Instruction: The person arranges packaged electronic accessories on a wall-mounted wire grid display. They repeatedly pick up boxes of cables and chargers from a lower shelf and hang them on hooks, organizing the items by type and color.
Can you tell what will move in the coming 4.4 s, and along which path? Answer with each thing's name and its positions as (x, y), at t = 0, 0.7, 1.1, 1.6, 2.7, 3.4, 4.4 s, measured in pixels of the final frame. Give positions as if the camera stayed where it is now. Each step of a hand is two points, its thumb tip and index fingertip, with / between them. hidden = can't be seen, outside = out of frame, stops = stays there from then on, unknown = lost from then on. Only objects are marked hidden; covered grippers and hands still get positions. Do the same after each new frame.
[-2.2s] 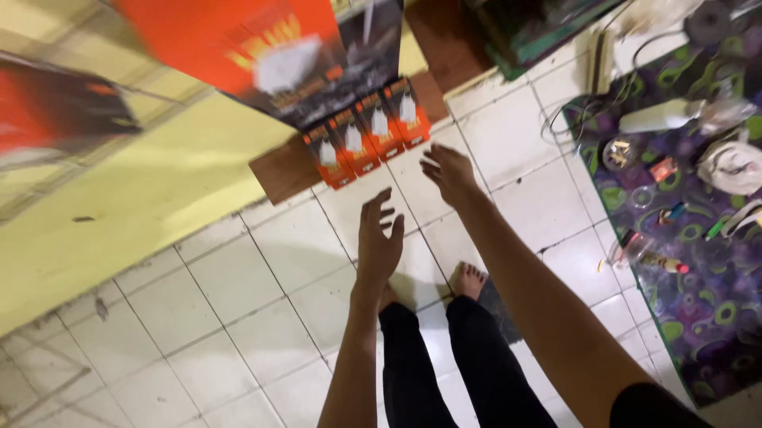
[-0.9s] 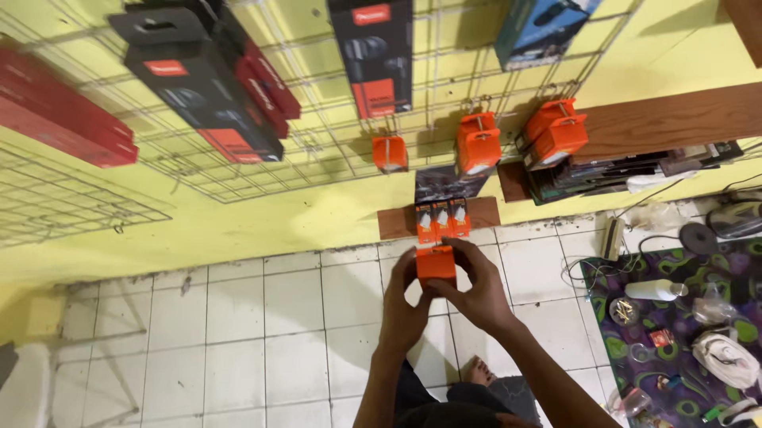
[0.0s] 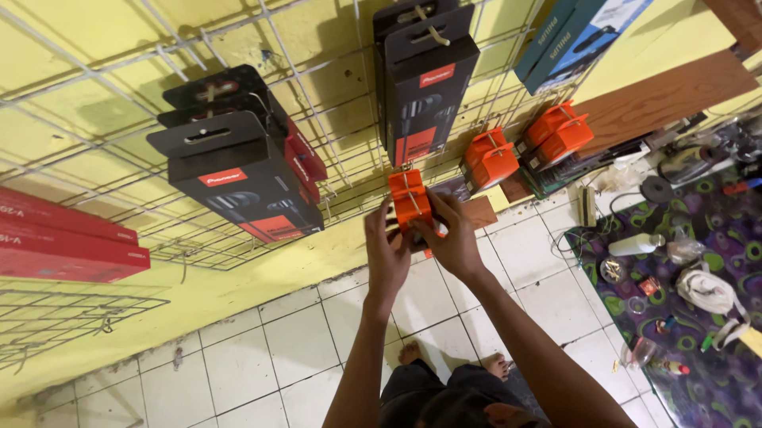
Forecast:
orange charger box: (463, 230) (463, 230) (463, 230) (449, 230) (513, 388) (331, 292) (387, 242)
left hand: (407, 231)/(391, 195) (413, 261)/(391, 248) (456, 293)/(447, 273) (452, 265)/(443, 242) (453, 390)/(417, 358) (343, 312)/(313, 269) (401, 265)/(377, 248)
right hand: (417, 223)/(427, 188) (470, 288)/(474, 266) (480, 298)/(482, 291) (446, 241)/(446, 246) (493, 367)/(487, 327) (347, 295)/(355, 263) (431, 251)/(437, 231)

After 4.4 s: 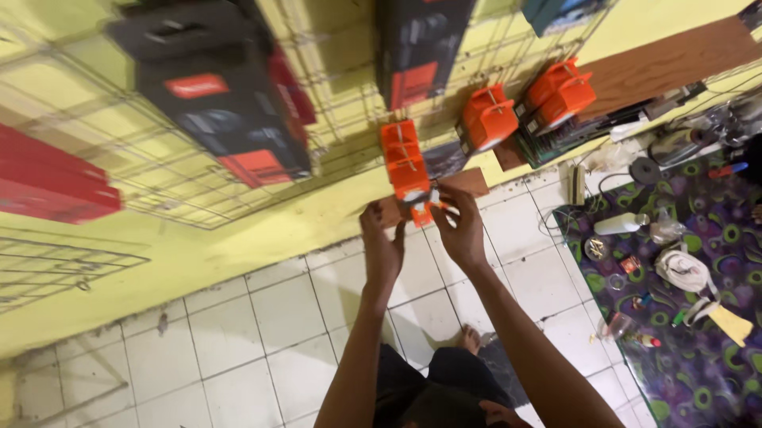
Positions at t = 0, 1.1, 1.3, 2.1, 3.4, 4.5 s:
orange charger box: hidden (455, 231) (456, 279) (331, 213) (326, 177) (326, 177)
orange charger box: (420, 213) (420, 213) (420, 213) (420, 213) (420, 213) (410, 298)
left hand: (403, 224)/(377, 205) (427, 267)/(412, 239) (441, 308)/(415, 278) (333, 241)/(310, 199) (415, 258)/(410, 228) (411, 318)/(395, 280)
right hand: (435, 210)/(443, 189) (461, 234)/(467, 237) (461, 288)/(466, 266) (341, 224)/(348, 191) (435, 257)/(439, 253) (405, 311)/(415, 280)

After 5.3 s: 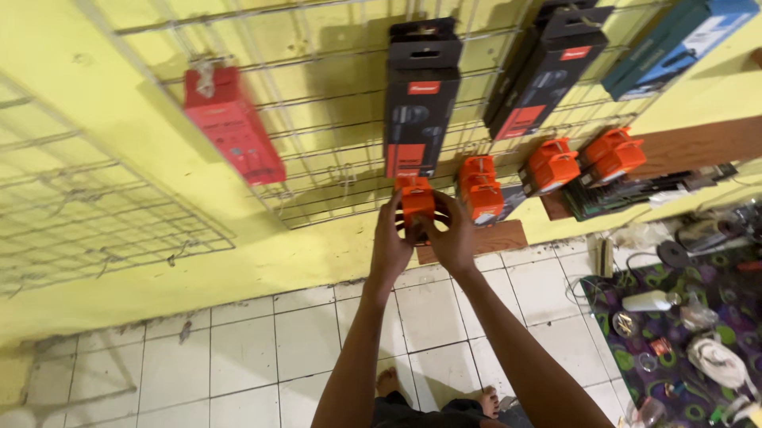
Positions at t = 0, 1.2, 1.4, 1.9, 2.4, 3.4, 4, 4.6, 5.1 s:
stack of black battery packs: hidden hidden hidden hidden hidden (634, 200) (644, 190) (641, 195) (647, 209)
left hand: (420, 225)/(402, 189) (592, 294)/(586, 283) (630, 270)/(623, 261) (639, 219)/(606, 186) (625, 222)/(598, 188) (618, 224)/(590, 188) (622, 222)/(602, 193) (618, 226)/(599, 202) (600, 220)/(602, 216)
right hand: (420, 218)/(432, 194) (665, 297)/(653, 294) (702, 256)/(686, 255) (651, 193)/(638, 196) (636, 189)/(628, 193) (634, 189)/(623, 193) (638, 182)/(631, 185) (643, 191)/(637, 195) (657, 215)/(647, 216)

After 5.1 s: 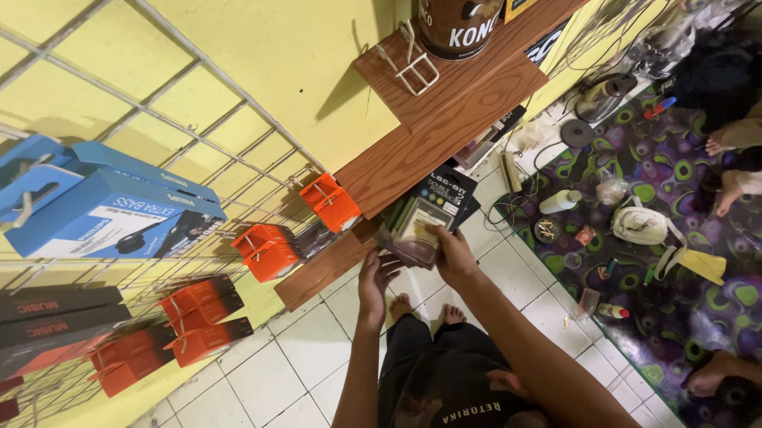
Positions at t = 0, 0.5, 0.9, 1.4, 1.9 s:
stack of black battery packs: (426, 219) (438, 247) (432, 243) (411, 321) (331, 417)
left hand: (375, 260)/(386, 244) (423, 261)/(423, 247) (426, 266)/(405, 240) (359, 337)/(399, 284) outside/(275, 373)
right hand: (432, 228)/(434, 221) (450, 262)/(461, 236) (443, 272)/(459, 228) (437, 325)/(420, 289) (342, 421)/(341, 398)

